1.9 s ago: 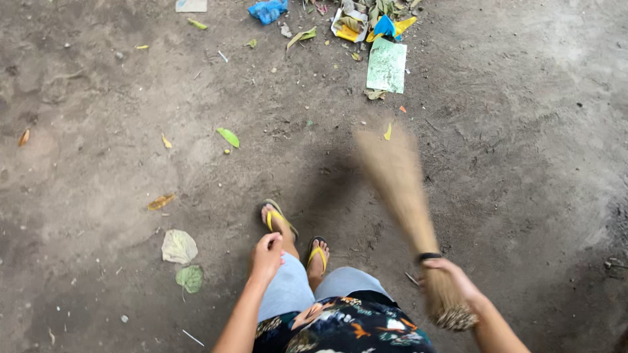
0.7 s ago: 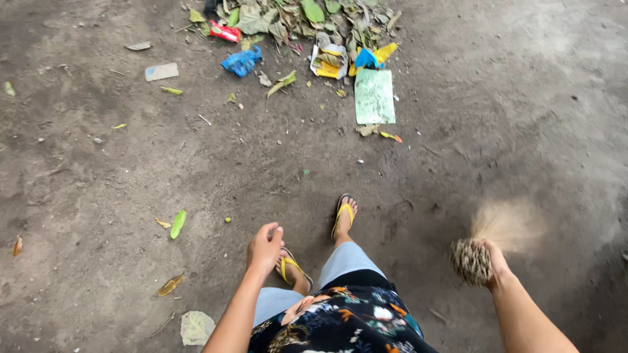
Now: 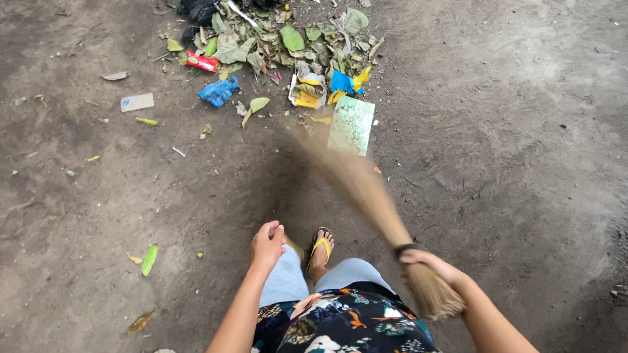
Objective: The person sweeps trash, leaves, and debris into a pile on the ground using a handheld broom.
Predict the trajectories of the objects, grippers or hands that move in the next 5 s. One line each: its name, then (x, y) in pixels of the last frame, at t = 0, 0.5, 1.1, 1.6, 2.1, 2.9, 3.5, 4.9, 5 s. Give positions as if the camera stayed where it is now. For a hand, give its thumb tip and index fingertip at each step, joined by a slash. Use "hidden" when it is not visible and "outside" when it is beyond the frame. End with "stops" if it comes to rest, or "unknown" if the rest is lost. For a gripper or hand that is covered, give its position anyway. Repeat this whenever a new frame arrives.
stick broom: (381, 216) (384, 187) (406, 151) (317, 121) (438, 64) (375, 43) (308, 35) outside outside
pale green paper sheet: (351, 126) (343, 105) (289, 92) (282, 79) (167, 139) stops
yellow and blue wrapper: (348, 83) (348, 83) (348, 83) (320, 56) (272, 12) outside (140, 74) stops
yellow and white packet: (308, 91) (308, 91) (308, 91) (277, 77) (123, 37) stops
left hand: (281, 227)/(279, 223) (269, 174)/(269, 174) (277, 140)/(275, 141) (287, 124)/(284, 126) (309, 95)/(304, 100) (316, 67)/(314, 70) (280, 55)/(276, 62) outside outside/(404, 5)
right hand: (405, 257)/(401, 264) (373, 193)/(364, 201) (425, 194)/(420, 200) (326, 136)/(328, 146) (448, 100)/(445, 109) (418, 73)/(414, 70) (316, 53)/(316, 63) outside outside/(396, 2)

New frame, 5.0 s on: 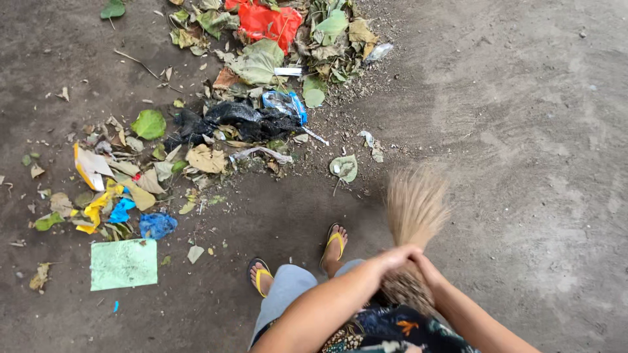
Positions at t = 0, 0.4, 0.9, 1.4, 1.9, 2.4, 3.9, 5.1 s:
stick broom: (412, 233) (281, 187) (378, 197) (138, 125) (289, 178) (269, 143) (353, 111) (193, 61)
left hand: (403, 258)/(392, 260) (351, 214)/(311, 228) (388, 200)/(396, 214) (221, 158)/(201, 167) (277, 170)/(287, 184) (307, 173)/(298, 182) (300, 132)/(300, 136) (232, 117)/(235, 121)
right hand: (404, 248)/(385, 254) (343, 222)/(333, 239) (379, 206)/(364, 220) (227, 177)/(225, 173) (283, 178)/(265, 192) (319, 168)/(318, 186) (339, 125)/(336, 134) (272, 79)/(269, 95)

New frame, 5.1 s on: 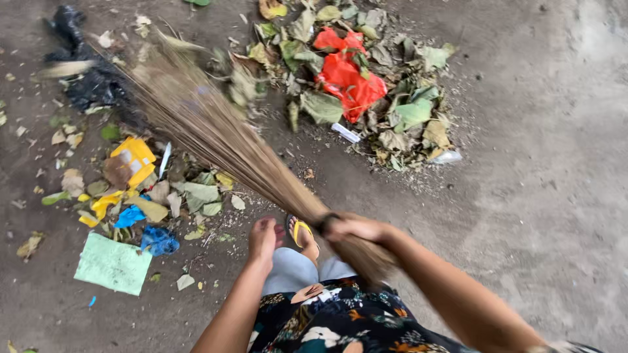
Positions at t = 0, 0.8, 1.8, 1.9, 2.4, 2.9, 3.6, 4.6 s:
stick broom: (257, 169) (378, 174) (427, 156) (411, 131) (506, 192) (388, 143) (365, 126) (445, 71)
red plastic bag: (348, 78) (348, 78) (348, 78) (323, 26) (306, 19) stops
left hand: (272, 220)/(273, 220) (332, 199)/(329, 196) (372, 198)/(367, 197) (375, 196)/(371, 195) (373, 178)/(370, 176) (353, 165)/(355, 168) (345, 153)/(346, 155) (417, 117)/(413, 119)
right hand: (330, 232)/(320, 230) (383, 196)/(375, 202) (444, 189)/(434, 188) (456, 191)/(444, 189) (491, 193)/(472, 200) (466, 191)/(445, 210) (399, 151)/(395, 170) (483, 111)/(475, 127)

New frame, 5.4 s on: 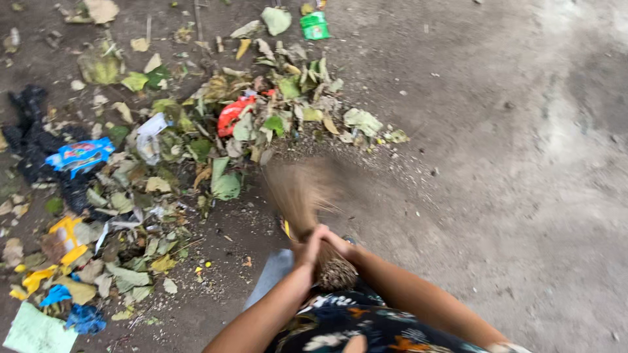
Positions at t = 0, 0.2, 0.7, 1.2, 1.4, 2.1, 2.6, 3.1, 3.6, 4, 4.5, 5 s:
stick broom: (306, 224) (217, 183) (446, 220) (366, 175) (449, 195) (297, 114) (380, 132) (230, 94) (302, 135) (294, 90) (345, 99) (307, 49)
red plastic bag: (240, 113) (227, 93) (222, 86) (222, 86) (222, 86) (179, 67) (141, 38) (79, 9) (128, 86) stops
left hand: (325, 229)/(313, 233) (284, 209)/(253, 223) (323, 210)/(319, 210) (327, 199)/(327, 200) (343, 190)/(342, 190) (334, 162)/(343, 178) (379, 118)/(378, 144) (310, 105)/(269, 131) (310, 126)/(299, 152) (343, 120)/(317, 132) (270, 146)/(274, 149) (288, 126)/(287, 128)
right hand: (319, 229)/(307, 243) (275, 217)/(271, 230) (460, 248)/(447, 267) (429, 221)/(422, 238) (504, 241)/(490, 260) (360, 153)/(352, 157) (388, 150)/(370, 166) (309, 133)/(302, 148) (312, 149)/(303, 164) (361, 121)/(354, 142) (322, 118)/(322, 124) (360, 91)/(357, 103)

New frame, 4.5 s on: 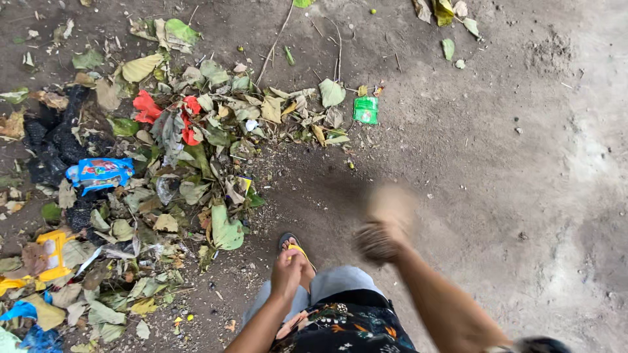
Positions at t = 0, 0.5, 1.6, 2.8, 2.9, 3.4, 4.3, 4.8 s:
stick broom: (385, 224) (367, 180) (448, 141) (502, 106) (528, 117) (453, 44) (427, 17) (574, 46)
green sachet: (366, 110) (366, 110) (258, 58) (245, 57) stops
left hand: (300, 256)/(301, 254) (320, 229)/(317, 226) (369, 144)/(364, 144) (367, 65)/(362, 70) (367, 58)/(362, 63) (402, 35)/(394, 42) (408, 21)/(401, 27) (436, 6)/(432, 11)
right hand: (357, 234)/(354, 238) (411, 251)/(401, 252) (487, 183)/(473, 196) (489, 120)/(473, 133) (495, 116)/(479, 129) (502, 63)/(484, 84) (461, 37)/(453, 51) (572, 50)/(551, 64)

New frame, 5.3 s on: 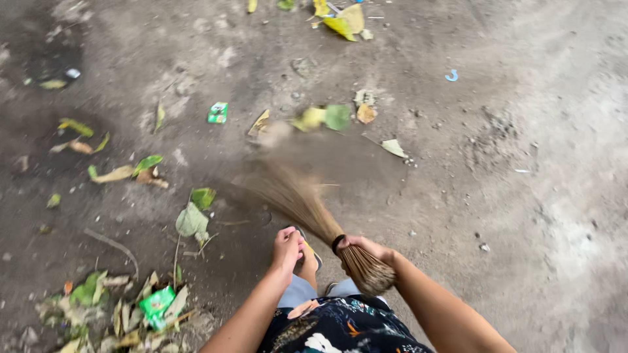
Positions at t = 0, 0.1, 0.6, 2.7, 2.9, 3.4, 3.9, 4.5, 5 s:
stick broom: (319, 224) (303, 213) (535, 235) (422, 84) (318, 80) (491, 57) (478, 60) (405, 34) outside
small green and white packet: (218, 113) (218, 113) (218, 113) (218, 113) (219, 38) (211, 104) (211, 104) hidden hidden
left hand: (296, 232)/(296, 230) (304, 225)/(304, 223) (337, 184)/(335, 182) (308, 115)/(307, 118) (319, 93)/(318, 96) (331, 71)/(330, 73) (356, 39)/(353, 44) (346, 34)/(343, 38) (349, 20)/(347, 25)
right hand: (348, 245)/(344, 258) (358, 251)/(354, 266) (533, 240)/(509, 250) (409, 91)/(404, 99) (375, 94)/(374, 119) (494, 67)/(480, 84) (529, 64)/(526, 90) (398, 43)/(396, 60) outside/(483, 22)

